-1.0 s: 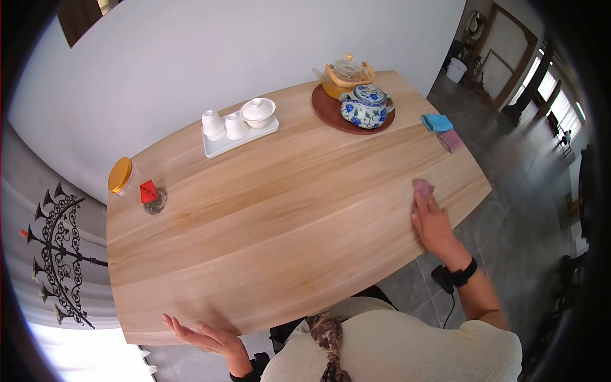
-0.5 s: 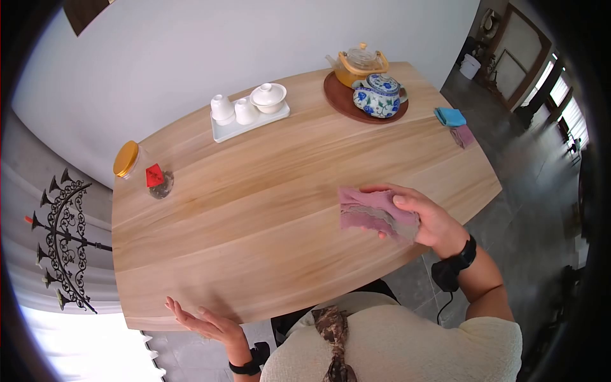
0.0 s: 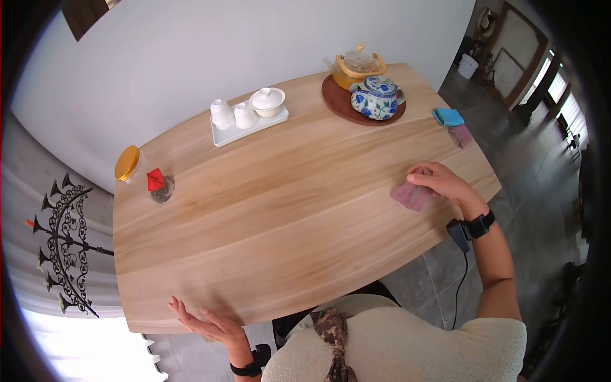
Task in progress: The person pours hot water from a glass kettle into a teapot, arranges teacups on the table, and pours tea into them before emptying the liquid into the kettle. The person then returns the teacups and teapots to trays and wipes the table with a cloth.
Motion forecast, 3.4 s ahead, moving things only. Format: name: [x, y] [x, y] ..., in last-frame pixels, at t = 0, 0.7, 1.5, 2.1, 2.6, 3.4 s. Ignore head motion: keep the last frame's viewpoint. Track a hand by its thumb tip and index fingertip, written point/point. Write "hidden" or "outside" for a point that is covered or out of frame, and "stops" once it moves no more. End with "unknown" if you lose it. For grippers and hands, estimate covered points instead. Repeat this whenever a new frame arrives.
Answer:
pink wiping cloth: [412, 195] [395, 188] [511, 130] hidden hidden hidden
right hand: [411, 180]/[410, 178] [403, 199]/[398, 178] [512, 121]/[508, 111] [514, 121]/[515, 126] [513, 118]/[516, 128] [515, 114]/[517, 119]

